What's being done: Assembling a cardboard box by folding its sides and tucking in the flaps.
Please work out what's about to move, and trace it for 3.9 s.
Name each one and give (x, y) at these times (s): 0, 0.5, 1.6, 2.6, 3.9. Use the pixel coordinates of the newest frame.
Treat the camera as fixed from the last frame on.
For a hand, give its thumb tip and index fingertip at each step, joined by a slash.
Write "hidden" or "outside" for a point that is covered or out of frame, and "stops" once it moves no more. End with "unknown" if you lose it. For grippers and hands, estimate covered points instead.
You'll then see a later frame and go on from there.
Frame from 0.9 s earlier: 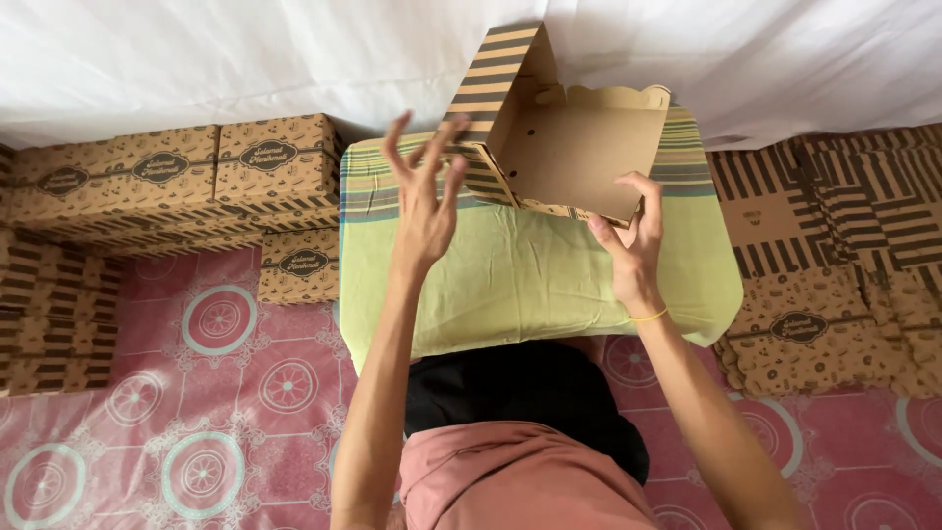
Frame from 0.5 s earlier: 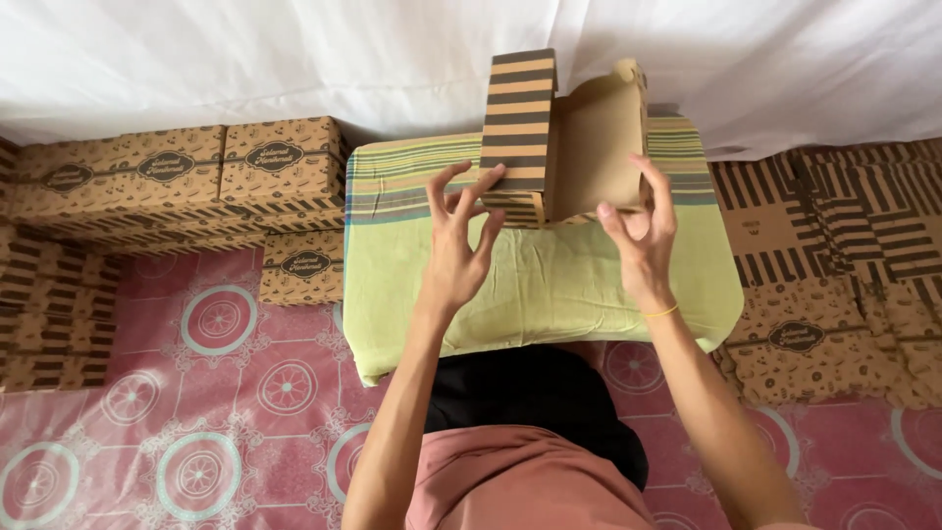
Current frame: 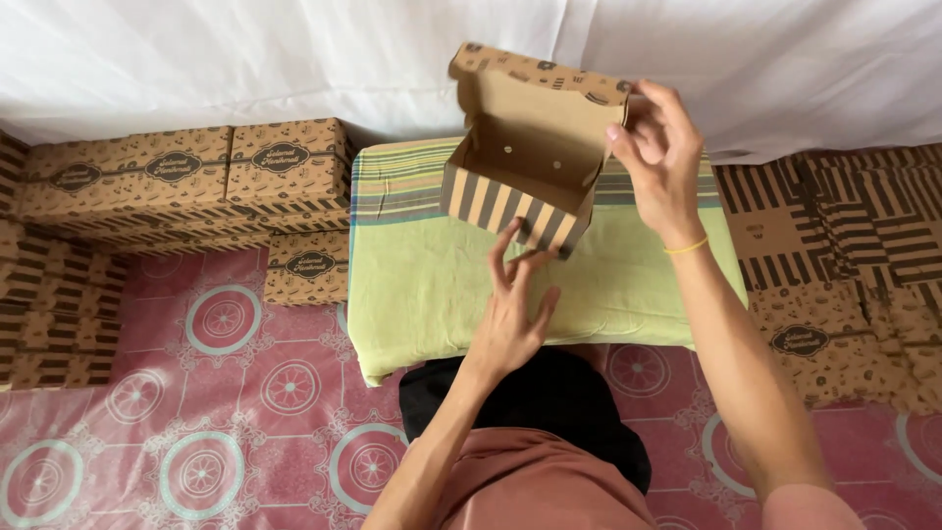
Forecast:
brown patterned cardboard box: (530, 159) (535, 176) (533, 184) stops
left hand: (553, 287)/(553, 252) (493, 234)/(448, 171) (492, 233)/(472, 176) (484, 210)/(469, 200) (473, 184)/(470, 174)
right hand: (608, 129)/(626, 91) (614, 135)/(616, 101) (619, 224)/(601, 176) (587, 211)/(597, 165) (583, 178)/(586, 130)

